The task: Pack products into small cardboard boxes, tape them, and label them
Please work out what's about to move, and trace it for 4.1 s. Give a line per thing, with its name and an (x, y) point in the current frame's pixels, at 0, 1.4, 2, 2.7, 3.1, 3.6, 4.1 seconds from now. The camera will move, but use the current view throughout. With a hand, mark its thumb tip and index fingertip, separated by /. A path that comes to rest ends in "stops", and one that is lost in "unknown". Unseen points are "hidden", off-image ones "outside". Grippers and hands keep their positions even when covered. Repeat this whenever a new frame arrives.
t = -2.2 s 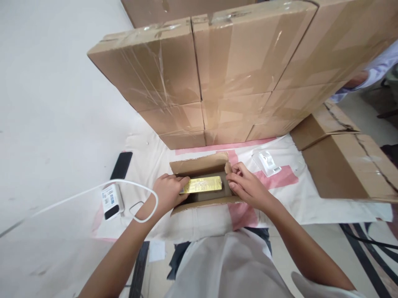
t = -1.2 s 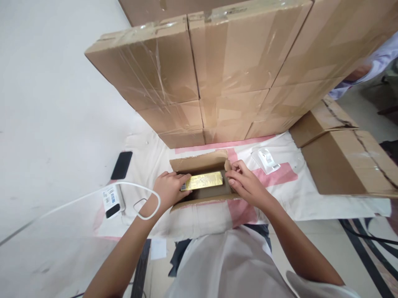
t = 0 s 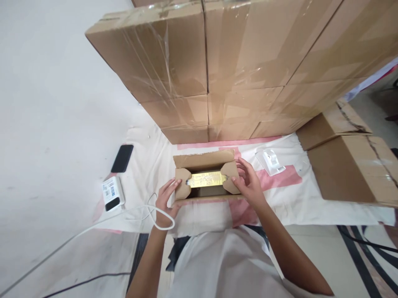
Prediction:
left hand: (182, 205)/(177, 183) (185, 189)/(189, 179) (209, 191)/(212, 175) (208, 191)/(212, 175) stops
right hand: (233, 176)/(237, 159) (235, 179)/(226, 176) (284, 160)/(279, 164) (273, 160)/(277, 167) (276, 161)/(283, 168) (280, 164)/(294, 176) (282, 170)/(295, 183)

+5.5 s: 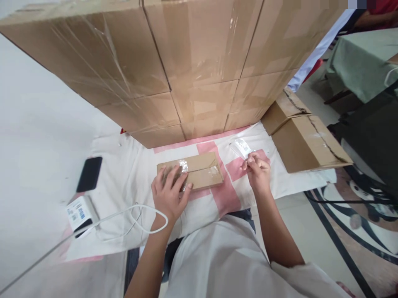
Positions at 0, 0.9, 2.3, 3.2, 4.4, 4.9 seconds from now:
small cardboard box: (189, 174) (185, 174) (188, 174) (191, 174) (178, 177) (188, 184)
yellow sticker sheet: hidden hidden (275, 104) (265, 122) (221, 153) (220, 153)
strip of clear tape: (246, 161) (188, 206) (181, 174) (177, 188) stops
left hand: (187, 184)/(186, 174) (188, 208)/(189, 208) (184, 174)/(179, 163) (180, 168)/(181, 163) (157, 179)/(156, 172) (176, 179)/(177, 172)
right hand: (248, 160)/(257, 173) (194, 206)/(204, 206) (199, 179)/(197, 166) (280, 123)/(273, 123) (232, 152)/(231, 153) (235, 148)/(232, 150)

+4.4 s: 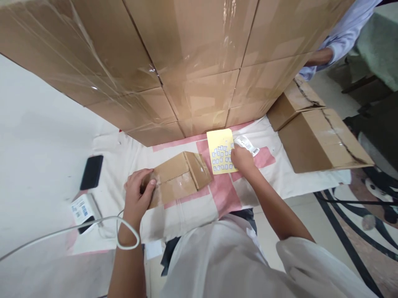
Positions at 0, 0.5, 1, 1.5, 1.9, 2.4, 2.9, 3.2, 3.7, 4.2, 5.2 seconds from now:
small cardboard box: (175, 178) (185, 185) (180, 188) (179, 188) (179, 185) (182, 183) (185, 187) (186, 189) (204, 205) (397, 239) (314, 141)
small blue-edged sticker: hidden hidden hidden hidden hidden (210, 164) (209, 181) (211, 184) hidden hidden hidden
left hand: (153, 180)/(152, 172) (172, 181)/(173, 173) (167, 184)/(167, 176) (163, 185)/(163, 176) (163, 183)/(163, 175) (162, 181)/(162, 173) (158, 182)/(159, 174) (159, 183)/(160, 175) (180, 190)/(183, 178) (209, 192)/(210, 185) (145, 169)/(145, 168)
right hand: (234, 150)/(233, 151) (236, 147)/(234, 148) (235, 148)/(233, 150) (220, 150)/(219, 150) (221, 152)/(220, 153) (212, 176)/(214, 177) (207, 176)/(201, 166) (212, 200)/(205, 164) (232, 235)/(236, 184) (365, 260)/outside unknown

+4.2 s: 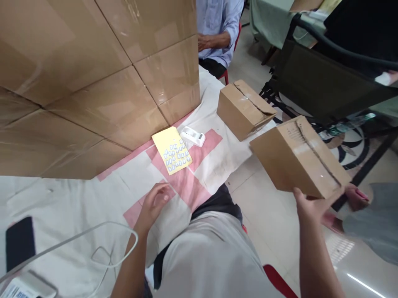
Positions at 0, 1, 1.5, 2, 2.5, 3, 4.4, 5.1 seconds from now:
small cardboard box: (298, 159) (237, 107) (216, 88) stops
small cardboard box with scribbles: hidden hidden (29, 133) (19, 128) outside outside (131, 215) (121, 212)
red snack bag: hidden (16, 173) (16, 173) outside outside outside outside (129, 204)
left hand: (167, 194)/(168, 186) (86, 206)/(89, 204) (31, 174)/(35, 174) unknown

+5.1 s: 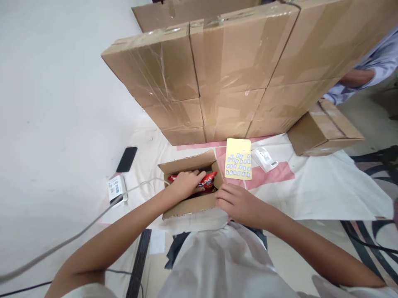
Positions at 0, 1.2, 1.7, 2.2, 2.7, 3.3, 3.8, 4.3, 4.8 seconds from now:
small cardboard box with scribbles: (192, 184) (191, 179) (191, 173) (191, 177) stops
left hand: (203, 187)/(203, 179) (160, 199)/(164, 187) (170, 189)/(152, 168) (175, 188)/(180, 174) (182, 190)/(184, 173) stops
right hand: (222, 205)/(221, 210) (221, 180)/(218, 177) (214, 182)/(217, 156) (211, 185)/(205, 176) (275, 153)/(273, 162) (264, 160)/(273, 163) (268, 160)/(276, 165) (273, 162)/(286, 166) (274, 165)/(286, 176)

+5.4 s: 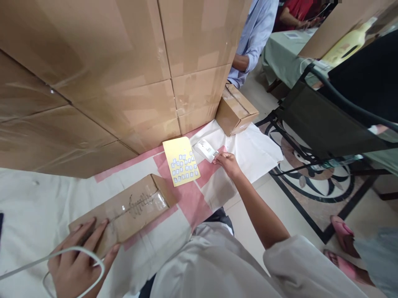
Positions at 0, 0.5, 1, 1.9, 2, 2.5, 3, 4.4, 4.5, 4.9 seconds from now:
small cardboard box with scribbles: (123, 214) (124, 211) (118, 218) (118, 218) (118, 218) (120, 215) (125, 212) (131, 208) (133, 208) (136, 211)
strip of clear tape: (215, 156) (214, 163) (160, 243) (123, 231) (120, 230) (105, 226) (112, 220) stops
small blue-edged sticker: hidden hidden hidden hidden hidden hidden hidden (171, 164) (168, 170) (167, 193)
left hand: (117, 238)/(102, 222) (116, 236)/(97, 222) (163, 232)/(162, 218) outside outside (113, 224)/(111, 224) (114, 216)/(91, 201) (105, 210)/(105, 204) (105, 210)/(105, 204) (105, 212)/(104, 207)
right hand: (214, 155)/(224, 162) (214, 162)/(225, 172) (171, 243)/(193, 243) (130, 261)/(136, 242) (138, 240)/(140, 225) (135, 215)/(126, 200) (134, 215)/(125, 198) (175, 168)/(174, 172) (172, 176)/(173, 179) (167, 197)/(155, 180)

